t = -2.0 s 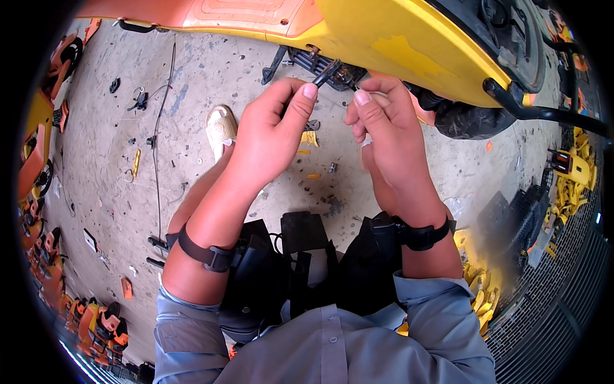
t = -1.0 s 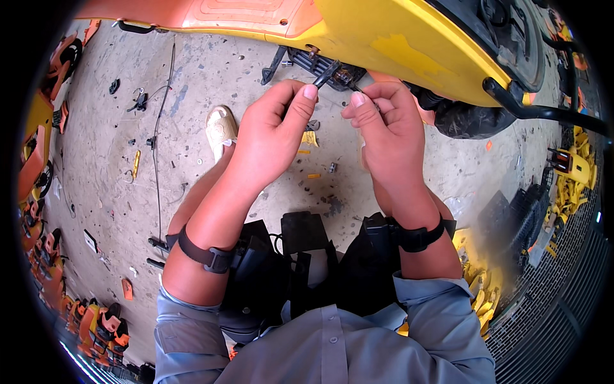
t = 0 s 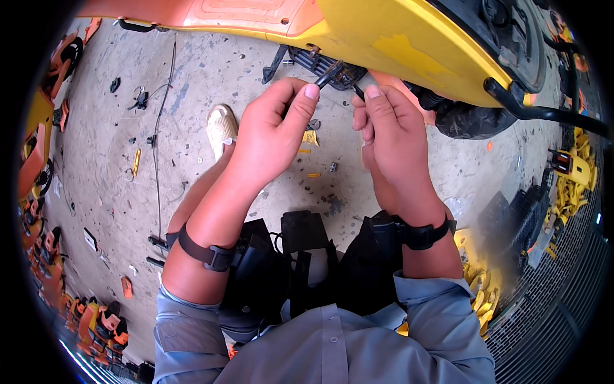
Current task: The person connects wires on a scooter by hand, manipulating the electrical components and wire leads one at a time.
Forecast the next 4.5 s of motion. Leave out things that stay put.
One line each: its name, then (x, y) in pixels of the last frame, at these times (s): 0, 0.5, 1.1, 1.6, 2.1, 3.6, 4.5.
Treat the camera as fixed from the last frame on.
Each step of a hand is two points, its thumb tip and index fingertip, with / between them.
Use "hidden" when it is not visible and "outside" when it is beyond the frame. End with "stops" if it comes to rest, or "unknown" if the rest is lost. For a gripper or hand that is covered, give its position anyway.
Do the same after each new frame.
right hand: (359, 99)/(358, 98) (360, 92)/(354, 98) (366, 87)/(352, 102) (362, 93)/(354, 104) (369, 93)/(359, 90) (356, 92)/(356, 97) (357, 99)/(348, 98)

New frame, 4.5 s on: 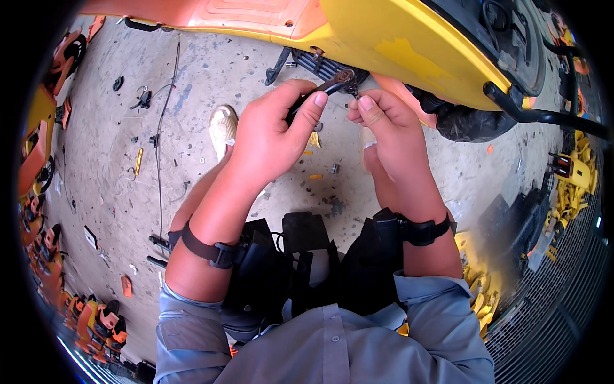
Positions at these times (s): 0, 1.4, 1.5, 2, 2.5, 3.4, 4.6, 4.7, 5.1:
dark metal wrench: (329, 85) (330, 97) (330, 98) (330, 98) (330, 96) (324, 88) (328, 90) stops
right hand: (360, 101)/(351, 100) (346, 112)/(354, 106) (345, 116)/(352, 108) (343, 115)/(353, 111) (347, 111)/(353, 108) (355, 105)/(344, 106) (349, 111)/(352, 112) (348, 111)/(353, 110) (354, 107)/(352, 110)

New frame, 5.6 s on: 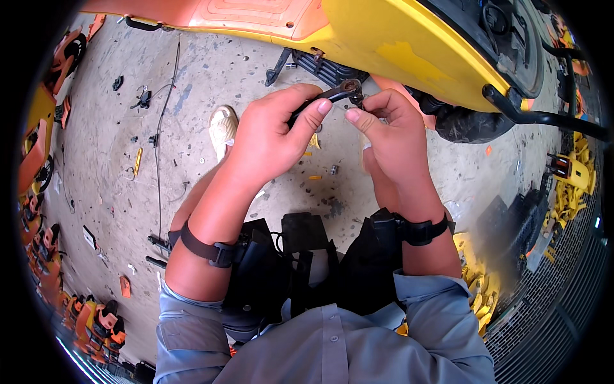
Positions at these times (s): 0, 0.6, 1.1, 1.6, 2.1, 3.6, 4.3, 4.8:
dark metal wrench: (332, 93) (333, 96) (334, 97) (337, 104) (329, 99) (330, 102) (333, 93) (328, 80)
metal socket bit with shaft: (360, 104) (359, 105) (361, 105) (365, 119) (355, 113) (352, 113) (359, 117) (357, 96)
left hand: (327, 105)/(320, 100) (328, 108)/(322, 102) (332, 110)/(324, 102) (331, 114)/(327, 100) (322, 105)/(322, 93) (320, 111)/(319, 98) (322, 100)/(321, 96) (319, 92)/(316, 93)
right hand: (353, 108)/(355, 109) (352, 115)/(356, 114) (347, 117)/(361, 118) (366, 119)/(354, 130) (348, 116)/(347, 125) (339, 120)/(344, 122) (359, 103)/(344, 117) (354, 104)/(356, 94)

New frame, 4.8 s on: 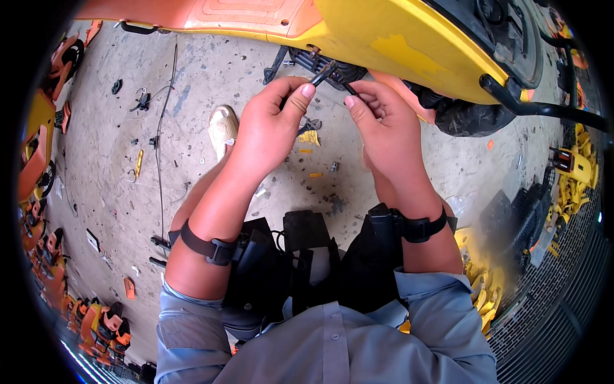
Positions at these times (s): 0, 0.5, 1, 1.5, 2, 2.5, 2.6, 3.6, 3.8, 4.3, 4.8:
dark metal wrench: (321, 76) (322, 79) (321, 78) (328, 83) (331, 90) (332, 92) (329, 91) (322, 87) stops
left hand: (312, 88)/(310, 90) (311, 91)/(312, 94) (311, 89)/(314, 98) (320, 89)/(326, 102) (322, 94)/(333, 110) (324, 96)/(329, 111) (323, 95)/(328, 111) unknown
right hand: (348, 99)/(350, 89) (359, 94)/(348, 108) (356, 86)/(348, 101) (356, 89)/(356, 98) (352, 91)/(358, 100) (349, 94)/(351, 105) (348, 94)/(351, 101) (354, 95)/(358, 103) (355, 88)/(358, 95) (353, 83)/(353, 95) (346, 90)/(349, 102)

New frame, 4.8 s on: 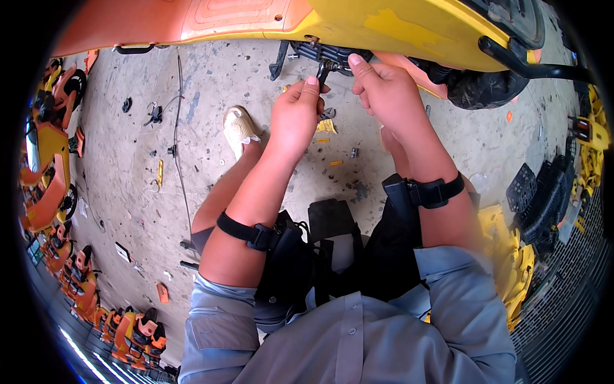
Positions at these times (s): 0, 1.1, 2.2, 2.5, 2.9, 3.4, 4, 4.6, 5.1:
right hand: (349, 74)/(355, 86) (350, 70)/(359, 76) (354, 71)/(363, 80) (351, 71)/(360, 84) (349, 72)/(359, 82) (349, 65)/(357, 78) (347, 75)/(357, 83) (349, 60)/(351, 68) (346, 71)/(355, 75)

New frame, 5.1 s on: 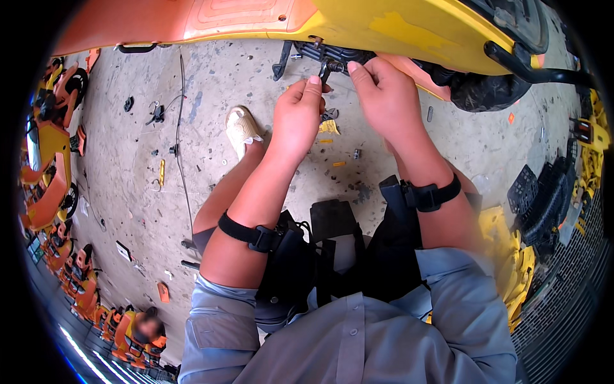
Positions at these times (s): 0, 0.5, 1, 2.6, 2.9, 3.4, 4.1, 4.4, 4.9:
dark metal wrench: (323, 72) (325, 72) (326, 72) (318, 71) (317, 69) (316, 69) (319, 71) (313, 68) (311, 67)
left hand: (317, 77)/(329, 92) (317, 78)/(329, 92) (318, 77)/(329, 91) (311, 77)/(324, 91) (309, 75)/(321, 91) (310, 75)/(321, 91) (312, 77)/(322, 92) (305, 74)/(316, 89) (304, 73)/(315, 89)
right hand: (350, 72)/(359, 77) (352, 72)/(360, 81) (350, 68)/(357, 73) (350, 72)/(356, 83) (345, 70)/(350, 80) (342, 69)/(349, 80) (339, 77)/(348, 78) (338, 72)/(346, 70) (345, 70)/(352, 71)

